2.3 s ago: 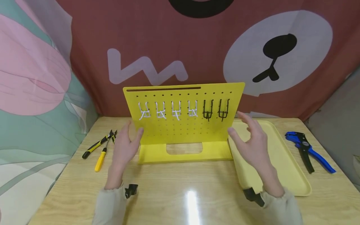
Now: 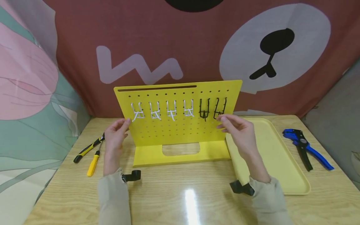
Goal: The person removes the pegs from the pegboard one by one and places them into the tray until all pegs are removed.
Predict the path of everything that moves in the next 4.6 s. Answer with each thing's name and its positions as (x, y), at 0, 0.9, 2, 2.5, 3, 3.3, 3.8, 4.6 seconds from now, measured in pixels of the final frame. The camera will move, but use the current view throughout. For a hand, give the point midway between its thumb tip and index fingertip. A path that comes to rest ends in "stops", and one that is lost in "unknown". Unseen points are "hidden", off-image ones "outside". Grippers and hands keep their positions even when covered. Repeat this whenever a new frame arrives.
black wire peg hook: (219, 111) (226, 130) (237, 133) (236, 134) (235, 134) stops
right hand: (222, 118) (239, 126) (244, 124) (242, 123) (241, 122) (245, 113) (225, 122) (205, 118)

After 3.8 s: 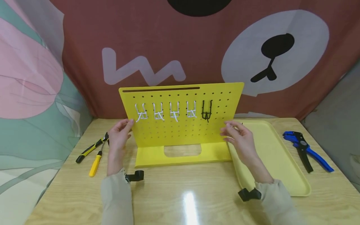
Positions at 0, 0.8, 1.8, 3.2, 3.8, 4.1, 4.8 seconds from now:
black wire peg hook: (206, 112) (206, 112) (207, 111) (207, 133) (226, 138) (248, 128) (252, 129)
right hand: (227, 124) (208, 120) (207, 121) (217, 130) (238, 131) (261, 120) (259, 121)

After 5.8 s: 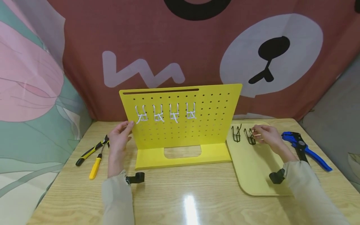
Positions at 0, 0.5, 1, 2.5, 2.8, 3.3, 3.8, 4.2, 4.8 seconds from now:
white wire peg hook: (191, 112) (191, 112) (191, 112) (191, 112) (190, 111) (190, 112) (191, 113) (193, 121) (203, 133)
right hand: (255, 127) (256, 124) (247, 114) (194, 116) (192, 117) (190, 119) (192, 121) (199, 120) (211, 128)

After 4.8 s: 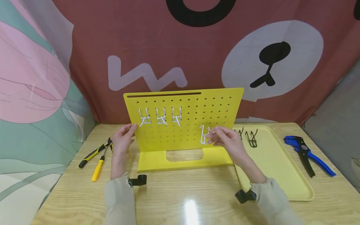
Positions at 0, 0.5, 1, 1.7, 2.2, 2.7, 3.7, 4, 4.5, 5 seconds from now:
white wire peg hook: (205, 136) (222, 141) (238, 139) (266, 138) (266, 142) stops
right hand: (213, 131) (231, 135) (248, 132) (274, 131) (273, 134) (270, 134) (271, 133) (274, 121) (231, 132) (193, 132)

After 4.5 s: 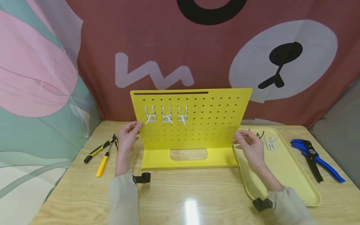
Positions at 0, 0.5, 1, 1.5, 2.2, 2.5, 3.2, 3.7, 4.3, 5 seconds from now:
white wire peg hook: (183, 116) (183, 116) (183, 116) (182, 114) (182, 116) (184, 123) (197, 134) (209, 137) (228, 144) (245, 156)
right hand: (238, 133) (198, 132) (185, 123) (183, 122) (184, 125) (190, 125) (205, 131) (218, 134) (237, 141) (254, 151)

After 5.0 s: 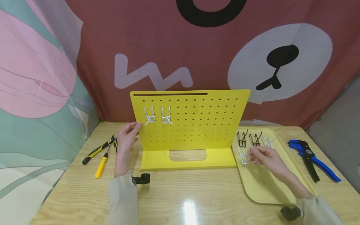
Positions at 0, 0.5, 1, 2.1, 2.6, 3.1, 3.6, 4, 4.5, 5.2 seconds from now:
white wire peg hook: (244, 157) (248, 161) stops
right hand: (252, 152) (256, 156) (255, 155) (206, 146) (181, 133) (171, 122) (167, 123) (167, 124) (167, 123) (167, 127)

